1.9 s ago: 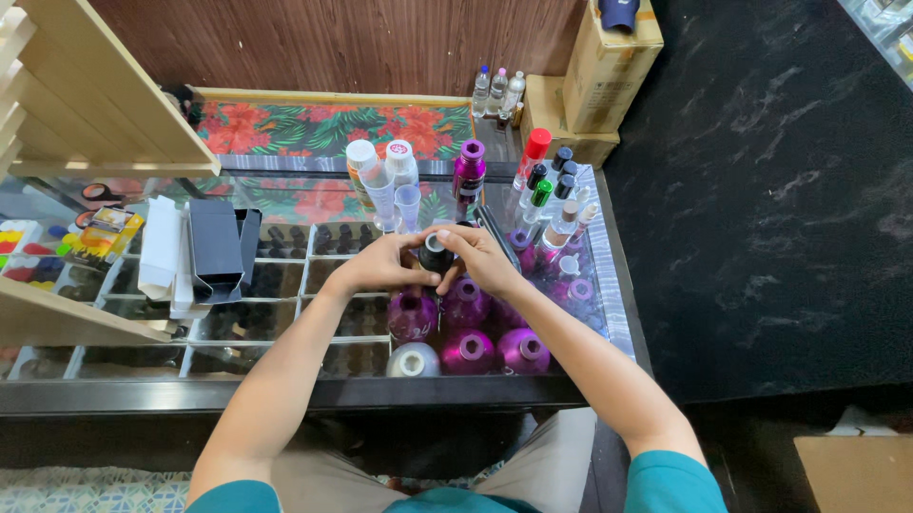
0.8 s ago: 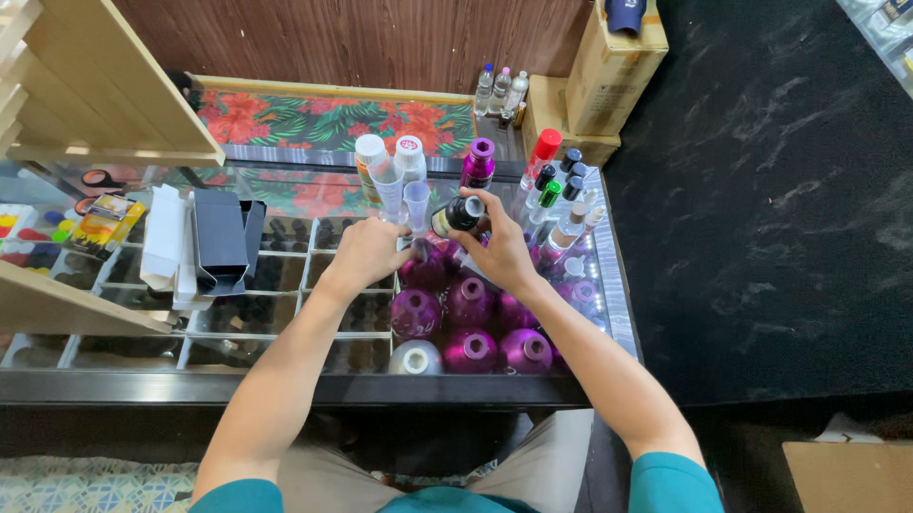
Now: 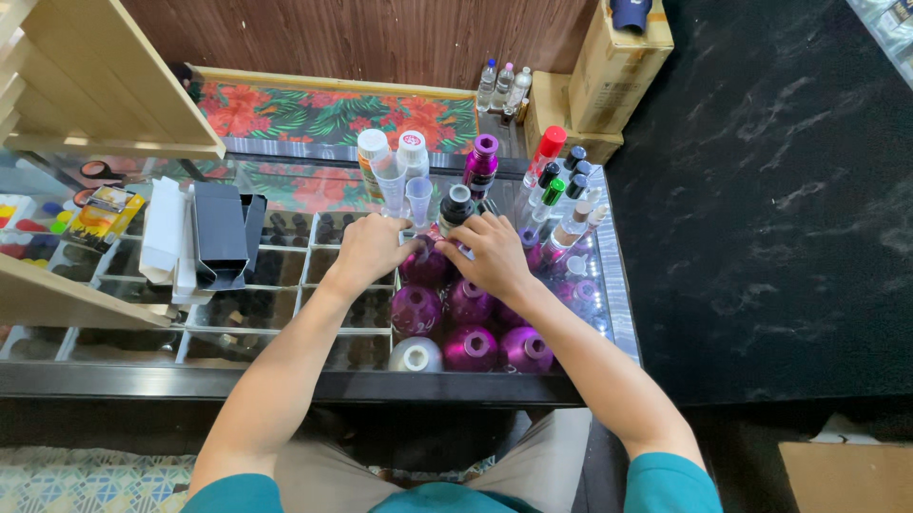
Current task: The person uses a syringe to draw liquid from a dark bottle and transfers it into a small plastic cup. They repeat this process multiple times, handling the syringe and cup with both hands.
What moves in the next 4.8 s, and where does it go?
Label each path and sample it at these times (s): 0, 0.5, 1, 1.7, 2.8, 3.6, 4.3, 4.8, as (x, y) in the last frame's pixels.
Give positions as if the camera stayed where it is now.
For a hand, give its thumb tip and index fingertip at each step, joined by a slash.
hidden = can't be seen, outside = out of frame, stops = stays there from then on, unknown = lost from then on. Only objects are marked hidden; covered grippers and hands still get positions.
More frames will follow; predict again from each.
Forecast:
dark bottle with label: (455, 211) (444, 176) (444, 176) (444, 176) (443, 240) stops
left hand: (423, 242)/(409, 229) (420, 244)/(410, 230) (419, 242)/(410, 230) (425, 245)/(425, 238) (455, 262)/(442, 225) (460, 264)/(450, 228) stops
right hand: (436, 245)/(451, 241) (433, 245)/(442, 202) (471, 219)/(464, 202) (464, 226)/(478, 232) (500, 177)/(481, 198) (451, 233)/(443, 211) (451, 238)/(451, 212) (460, 237)/(453, 218)

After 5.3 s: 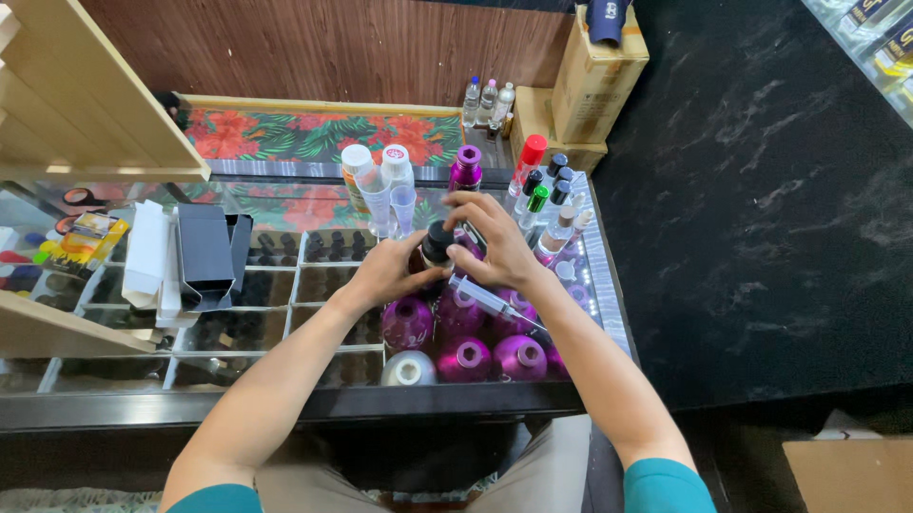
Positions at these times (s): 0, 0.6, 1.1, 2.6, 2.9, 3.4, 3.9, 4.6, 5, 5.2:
dark bottle with label: (434, 249) (432, 246) (436, 245) (427, 182) stops
black bottle cap: (439, 234) (435, 231) (440, 229) (429, 163) stops
small clear measuring cup: (402, 207) (402, 207) (402, 207) (402, 207) (430, 225) (444, 211) (472, 184) stops
larger clear measuring cup: (375, 195) (375, 195) (375, 195) (375, 195) (375, 195) (375, 196) (419, 217) (422, 219) (424, 227) (427, 231)
left hand: (445, 275)/(437, 239) (450, 270)/(433, 246) (444, 270)/(435, 234) (413, 241)/(406, 233) (424, 254)/(415, 251) (394, 234)/(371, 223) (432, 252)/(416, 213) (408, 247)/(417, 211) (427, 248)/(414, 223) (432, 250)/(418, 228)
right hand: (441, 249)/(445, 227) (437, 247)/(454, 229) (438, 250)/(449, 226) (417, 249)/(427, 212) (411, 245)/(430, 216) (427, 235)/(454, 207) (468, 202)/(476, 174) (481, 199)/(483, 177) stops

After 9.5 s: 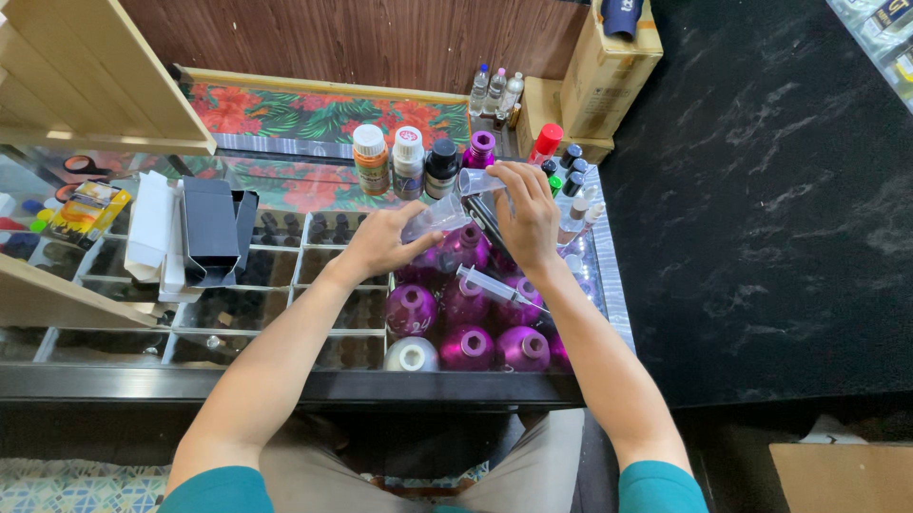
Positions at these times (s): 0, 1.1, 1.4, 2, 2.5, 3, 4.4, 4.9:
larger clear measuring cup: (437, 218) (436, 217) (436, 217) (436, 218) (435, 217) (435, 217) (410, 197) (405, 196)
left hand: (443, 236)/(430, 217) (441, 235)/(430, 216) (442, 235)/(430, 216) (442, 236)/(430, 216) (443, 236)/(431, 216) (443, 236)/(430, 216) (434, 223)/(408, 200) (421, 227)/(410, 195)
right hand: (499, 184)/(489, 170) (500, 182)/(489, 170) (499, 182)/(488, 171) (500, 183)/(490, 169) (497, 184)/(485, 172) (497, 184)/(484, 173) (475, 199)/(490, 160) (456, 214)/(465, 187)

